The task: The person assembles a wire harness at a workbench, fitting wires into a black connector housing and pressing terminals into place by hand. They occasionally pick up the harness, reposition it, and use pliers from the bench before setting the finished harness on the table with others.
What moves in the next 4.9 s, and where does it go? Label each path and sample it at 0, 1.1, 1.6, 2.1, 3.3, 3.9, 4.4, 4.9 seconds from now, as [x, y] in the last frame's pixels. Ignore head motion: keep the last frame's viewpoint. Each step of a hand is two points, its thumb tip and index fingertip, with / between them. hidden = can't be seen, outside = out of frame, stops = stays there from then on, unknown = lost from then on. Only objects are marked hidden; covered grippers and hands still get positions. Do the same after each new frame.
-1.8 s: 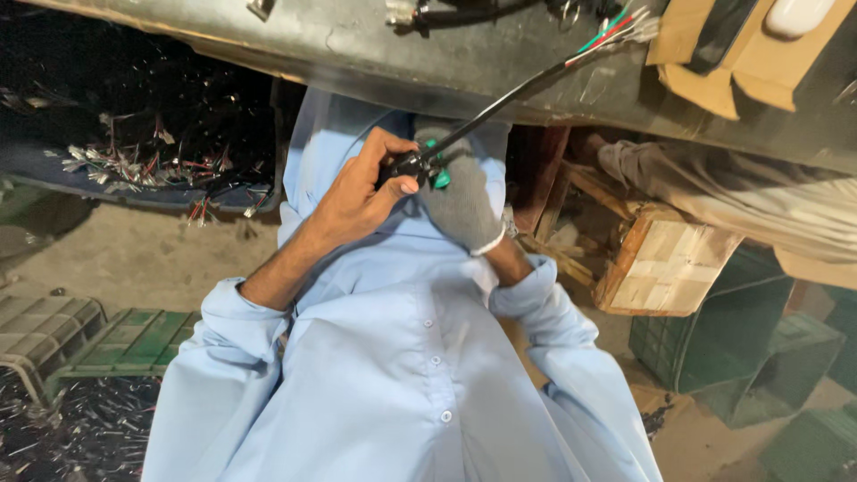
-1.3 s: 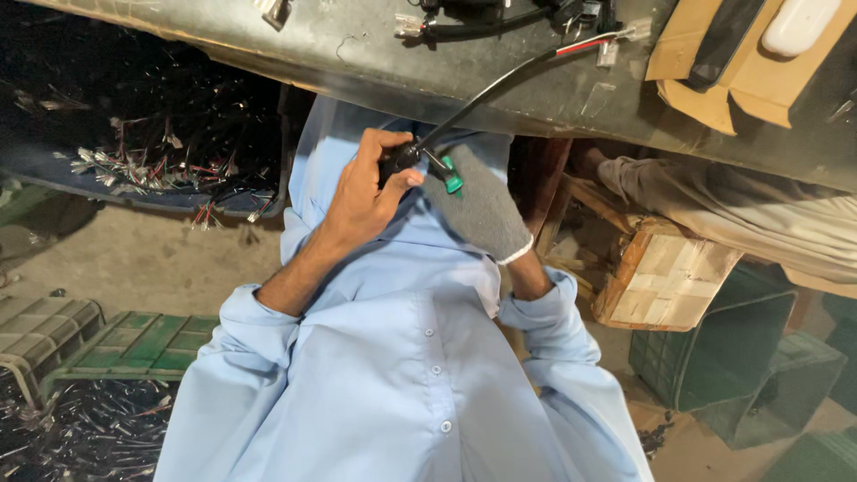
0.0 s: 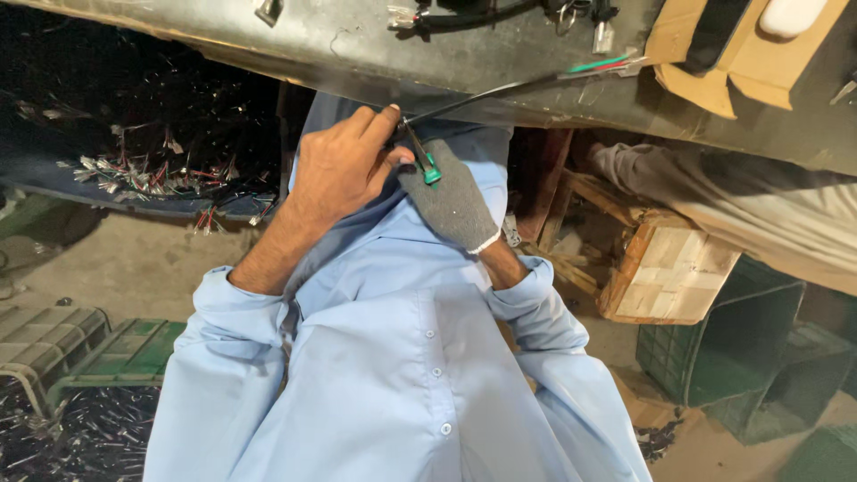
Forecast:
green-handled needle-nose pliers: [426, 161] [488, 64] [485, 40] [502, 49] stops
black ignition switch wire harness: hidden hidden hidden outside [463, 131] [517, 173] [529, 146] [502, 112]
left hand: [412, 159]/[394, 114] [215, 100]/[127, 77] unknown
right hand: [404, 171]/[420, 154] [457, 90]/[497, 28] [486, 59]/[528, 18] [558, 76]/[592, 29] [447, 141]/[441, 143] [437, 169]/[439, 149] [432, 174]/[445, 157] [431, 163]/[439, 149]

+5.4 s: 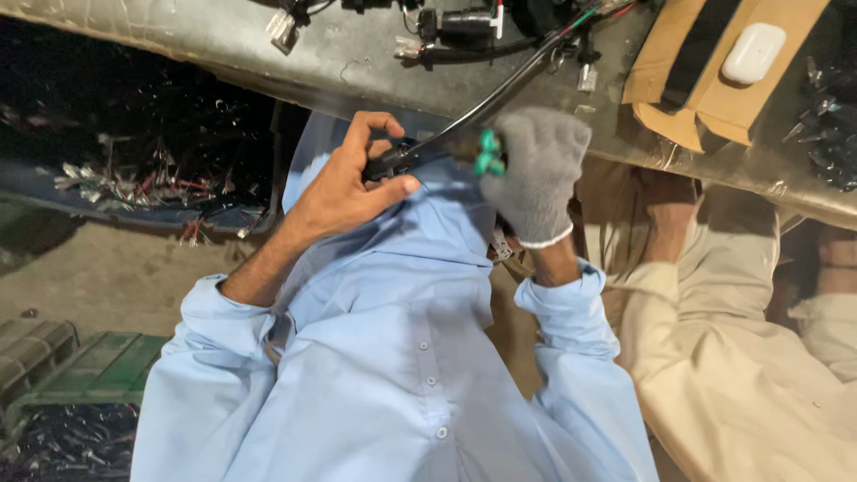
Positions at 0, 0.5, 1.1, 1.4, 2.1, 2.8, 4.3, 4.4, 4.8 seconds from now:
green-handled needle-nose pliers: [485, 154] [478, 182] [434, 195] [446, 186] [435, 189] [442, 190] [504, 76] [507, 83] [507, 83]
black ignition switch wire harness: [475, 112] [483, 156] [485, 139] [491, 136] [476, 122] [494, 138] hidden hidden hidden
left hand: [408, 182]/[394, 139] [415, 202]/[403, 169] [420, 198]/[410, 169] [416, 195]/[411, 174] [413, 175]/[404, 145] [410, 182]/[408, 165] unknown
right hand: [472, 158]/[500, 123] [453, 178]/[443, 173] [415, 192]/[424, 168] [433, 186]/[437, 177] [415, 200]/[436, 189] [420, 189]/[430, 171] [484, 79]/[529, 47] [489, 93]/[544, 58] [462, 160]/[460, 144]

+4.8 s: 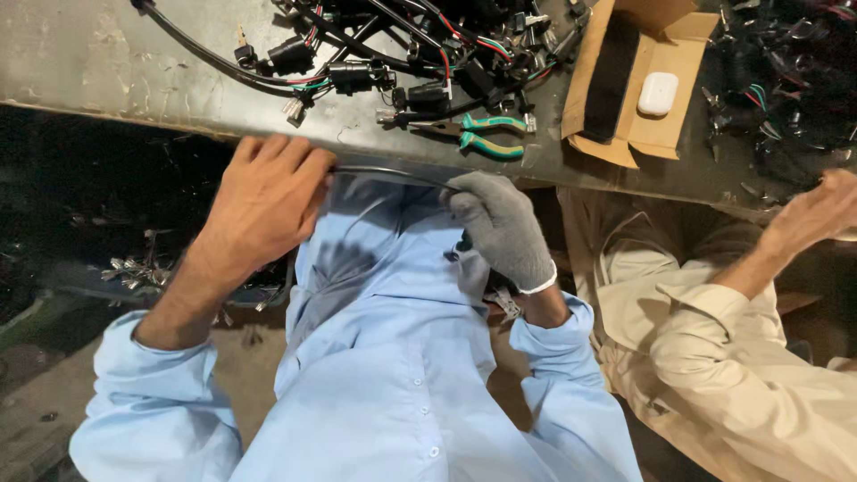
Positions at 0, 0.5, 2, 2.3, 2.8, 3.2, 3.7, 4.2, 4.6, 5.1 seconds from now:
black ignition switch wire harness: [395, 175] [418, 233] [489, 205] [475, 221] [376, 220] [402, 184] [463, 201] [470, 215] [472, 210] [483, 211]
left hand: [352, 189]/[344, 164] [375, 230]/[349, 219] [424, 229]/[415, 217] [413, 202]/[407, 226] [301, 197]/[342, 166] [305, 196]/[337, 140] [404, 222]/[400, 223] [409, 232]/[417, 225] [422, 242]/[423, 225] [422, 244]/[426, 217]
right hand: [444, 202]/[442, 191] [409, 251]/[412, 221] [490, 199]/[462, 206] [460, 240]/[436, 247] [390, 239]/[400, 241] [402, 221]/[398, 234] [422, 220]/[411, 212] [409, 245]/[417, 234] [418, 238]/[422, 229] [430, 237]/[431, 227]

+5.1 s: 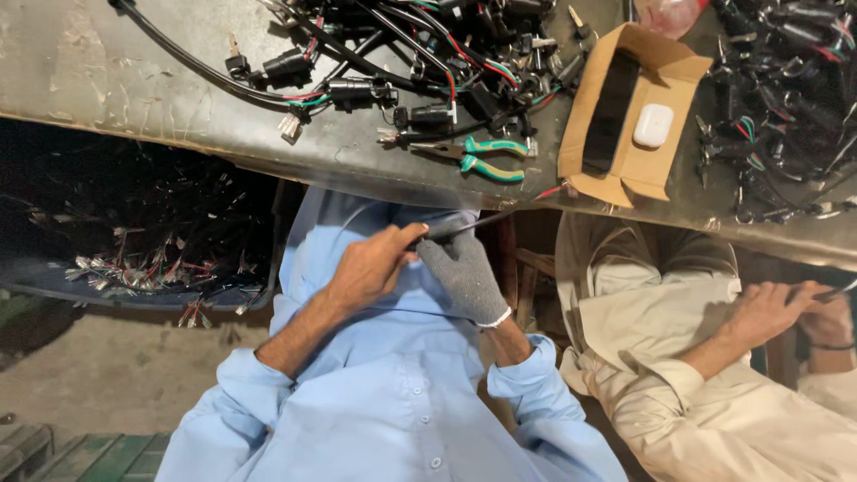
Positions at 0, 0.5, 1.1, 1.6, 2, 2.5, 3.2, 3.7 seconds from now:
green-handled needle-nose pliers: [469, 155] [469, 155] [462, 189] [457, 225] [418, 247] [421, 251] [411, 248] [418, 248]
black ignition switch wire harness: [475, 225] [387, 104] [447, 138] [474, 188] [460, 200] [449, 182] [448, 185] [466, 203]
black wire harness with clear plug: [477, 126] [477, 126] [472, 135] [472, 160] stops
left hand: [413, 255]/[418, 229] [354, 187]/[343, 158] [398, 204]/[374, 158] [396, 263]/[395, 232] [404, 264]/[394, 234] [395, 253]/[380, 225] [389, 240]/[380, 213] [393, 241]/[393, 227]
right hand: [421, 250]/[422, 239] [542, 174]/[580, 158] [435, 195]/[468, 161] [422, 212]/[415, 215] [406, 249]/[406, 232] [410, 265]/[423, 252] [396, 262]/[408, 243] [398, 257]/[405, 240]

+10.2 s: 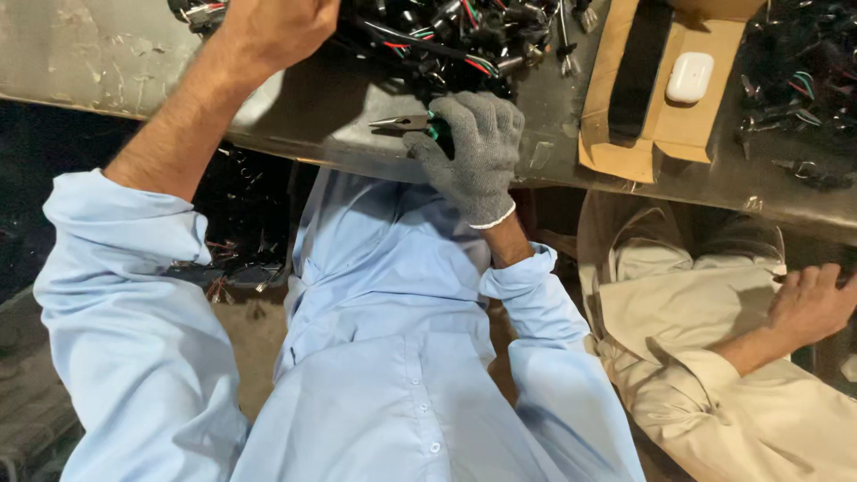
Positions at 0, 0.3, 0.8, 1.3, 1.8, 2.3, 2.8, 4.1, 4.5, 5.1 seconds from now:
green-handled needle-nose pliers: [428, 127] [439, 124] [439, 124] [439, 124] [439, 124] [439, 124] [439, 124] [421, 218] [421, 221] [418, 229]
black ignition switch wire harness: hidden hidden [405, 177] [411, 216] [504, 184] [498, 187] [495, 190] [462, 179] [462, 180] [459, 166]
right hand: [410, 135]/[439, 104] [465, 110]/[508, 74] [465, 209]/[458, 193] [417, 229]/[412, 211] [456, 199]/[445, 194] [427, 225]/[431, 201] [434, 230]/[438, 219] [424, 230]/[413, 199] [422, 228]/[415, 207] [411, 247]/[426, 234]

